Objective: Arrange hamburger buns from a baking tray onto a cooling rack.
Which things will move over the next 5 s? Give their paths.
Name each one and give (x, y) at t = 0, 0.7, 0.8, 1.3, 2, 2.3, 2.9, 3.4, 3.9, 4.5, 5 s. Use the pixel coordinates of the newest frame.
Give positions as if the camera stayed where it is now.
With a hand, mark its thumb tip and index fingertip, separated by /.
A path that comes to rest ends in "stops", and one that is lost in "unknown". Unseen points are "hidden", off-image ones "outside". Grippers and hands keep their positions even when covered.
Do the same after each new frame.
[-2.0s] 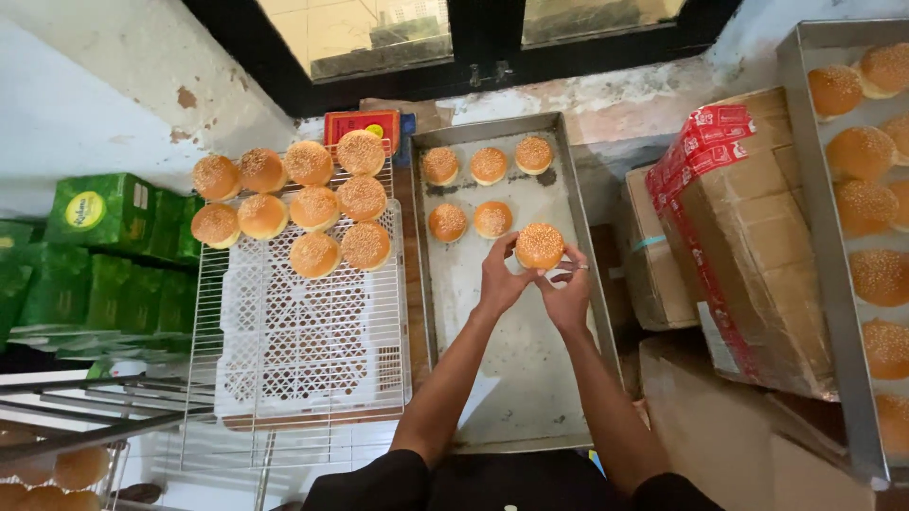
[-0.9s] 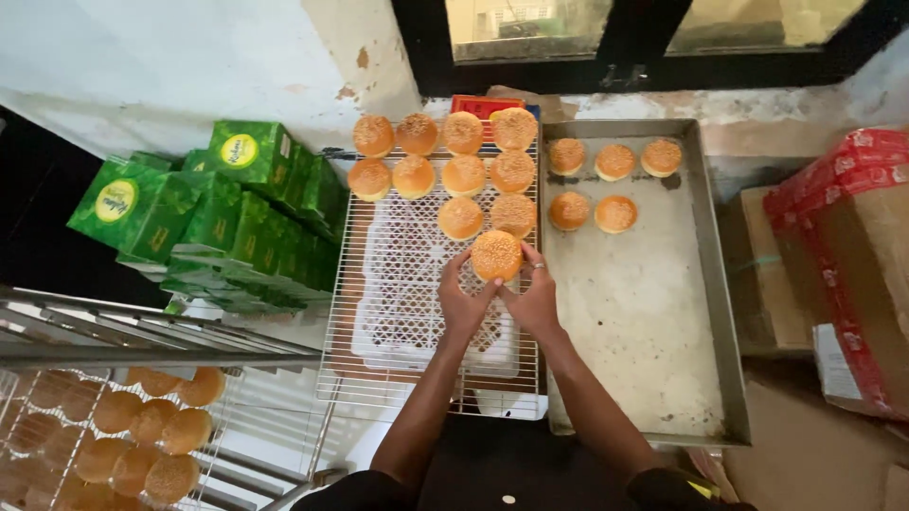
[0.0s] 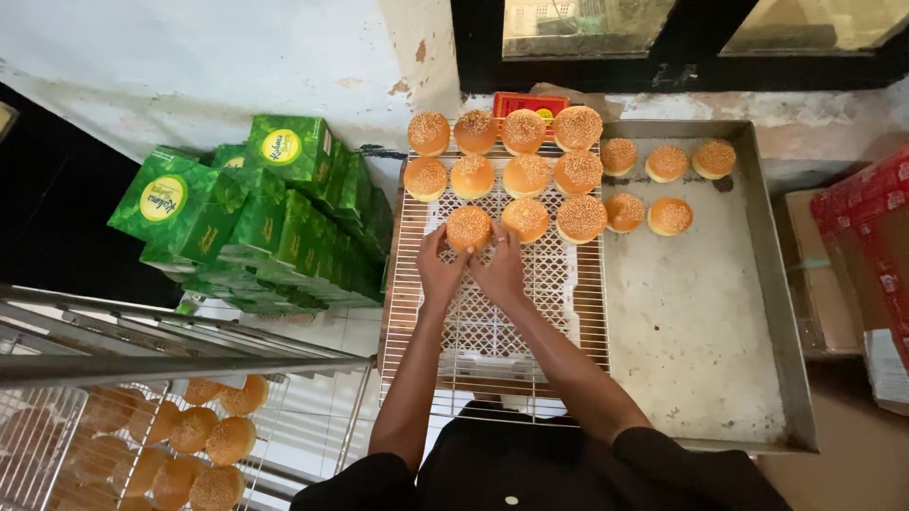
sesame hamburger bun: (669, 216) (669, 216) (669, 216) (669, 216) (669, 216) (669, 216) (667, 215) (667, 219) (693, 209) (720, 207) (598, 214)
left hand: (475, 250)/(446, 224) (480, 246)/(454, 219) (482, 246)/(455, 219) (510, 257)/(476, 228) (744, 297)/(712, 247) (777, 291)/(743, 244) (730, 224)/(680, 201) (723, 228)/(683, 202) (746, 225)/(711, 195) (796, 231)/(755, 190) (646, 237)/(600, 203)
right hand: (467, 251)/(488, 219) (473, 254)/(495, 219) (473, 254)/(495, 219) (500, 257)/(526, 224) (697, 284)/(744, 245) (730, 283)/(782, 246) (716, 232)/(732, 197) (716, 226)/(718, 196) (743, 225)/(756, 190) (762, 234)/(820, 188) (631, 237)/(663, 192)

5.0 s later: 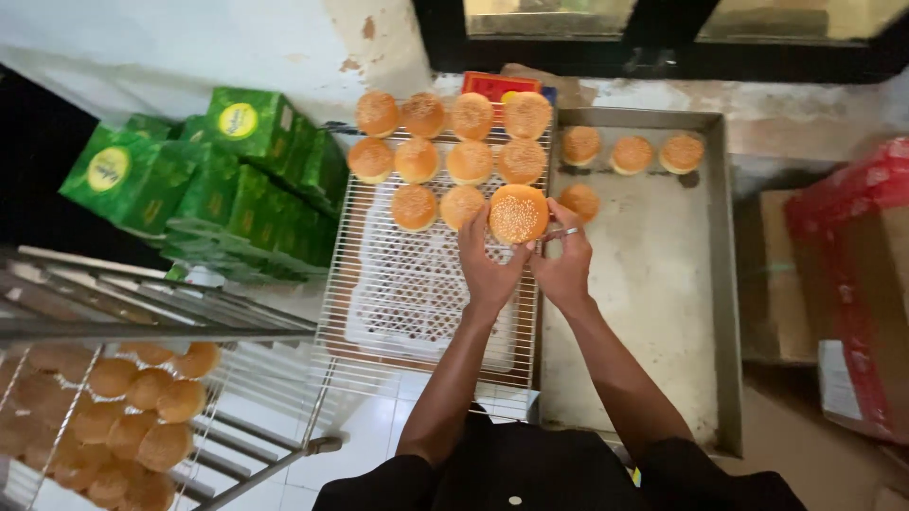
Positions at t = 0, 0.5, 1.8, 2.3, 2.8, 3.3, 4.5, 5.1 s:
sesame hamburger bun: (518, 214) (376, 216) (362, 203) stops
sesame hamburger bun: (578, 202) (578, 202) (578, 202) (578, 202) (578, 202) (578, 202) (597, 213) (618, 227)
left hand: (534, 243)/(490, 207) (378, 237)/(331, 211) (363, 227)/(320, 196) (360, 227)/(318, 200) (427, 257)/(400, 225) (584, 293)/(559, 249) (631, 228)/(588, 212) (642, 250)/(608, 225)
right hand: (523, 241)/(550, 199) (370, 238)/(386, 199) (356, 251)/(364, 208) (365, 252)/(373, 215) (416, 259)/(443, 217) (561, 282)/(603, 247) (620, 242)/(630, 202) (637, 248)/(662, 216)

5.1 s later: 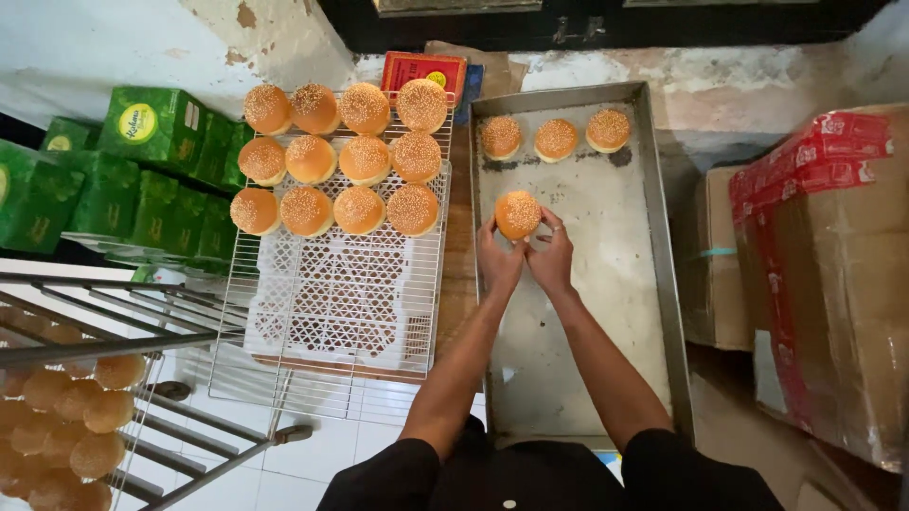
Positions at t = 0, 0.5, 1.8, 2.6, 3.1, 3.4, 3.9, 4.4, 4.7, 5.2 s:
sesame hamburger bun: (517, 214) (499, 243) (408, 265) stops
left hand: (530, 240)/(496, 216) (506, 278)/(465, 248) (403, 297)/(368, 268) (404, 301)/(356, 269) (479, 330)/(439, 290) (529, 306)/(500, 271) (504, 269)/(485, 248) (500, 270)/(493, 246) (494, 266)/(489, 241) (495, 269)/(480, 242)
right hand: (519, 241)/(542, 206) (479, 279)/(523, 243) (376, 306)/(406, 274) (386, 312)/(413, 275) (468, 307)/(515, 279) (559, 286)/(612, 268) (658, 264)/(680, 237) (674, 270)/(680, 248) (673, 274)/(683, 240) (656, 284)/(662, 261)

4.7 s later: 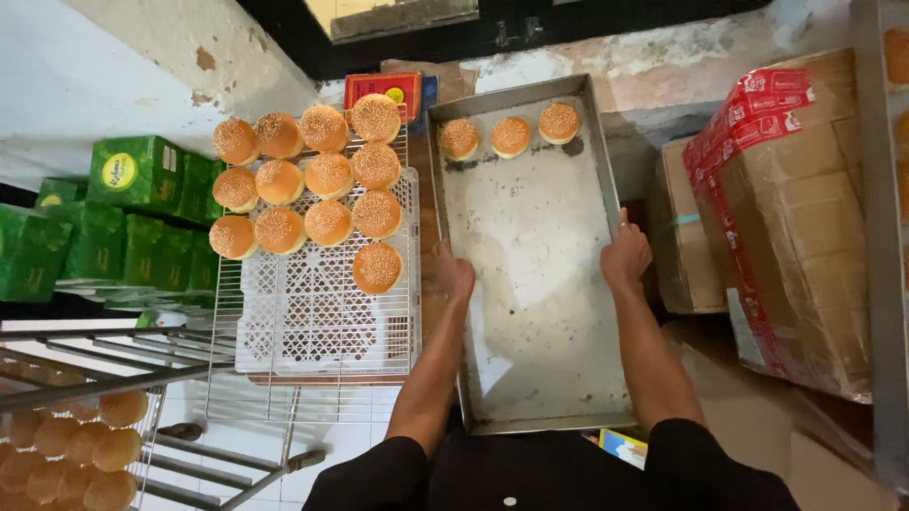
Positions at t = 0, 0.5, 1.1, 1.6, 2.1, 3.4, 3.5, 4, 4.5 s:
sesame hamburger bun: (558, 124) (558, 124) (558, 124) (558, 124) (538, 127) (500, 178) (484, 190) (375, 253) (322, 270)
metal baking tray: (531, 254) (521, 259) (511, 251) stops
left hand: (456, 260)/(448, 238) (454, 262)/(438, 239) (481, 239)/(462, 219) (518, 176)/(514, 144) (522, 155)/(519, 114) (478, 210)/(463, 155) (460, 221)/(439, 170) (346, 293)/(311, 248) (298, 304)/(262, 270)
right hand: (619, 244)/(623, 211) (604, 255)/(607, 233) (575, 224)/(592, 201) (532, 169)/(563, 126) (527, 149)/(553, 112) (476, 203)/(519, 152) (455, 217)/(498, 167) (336, 291)/(376, 239) (280, 311)/(319, 264)

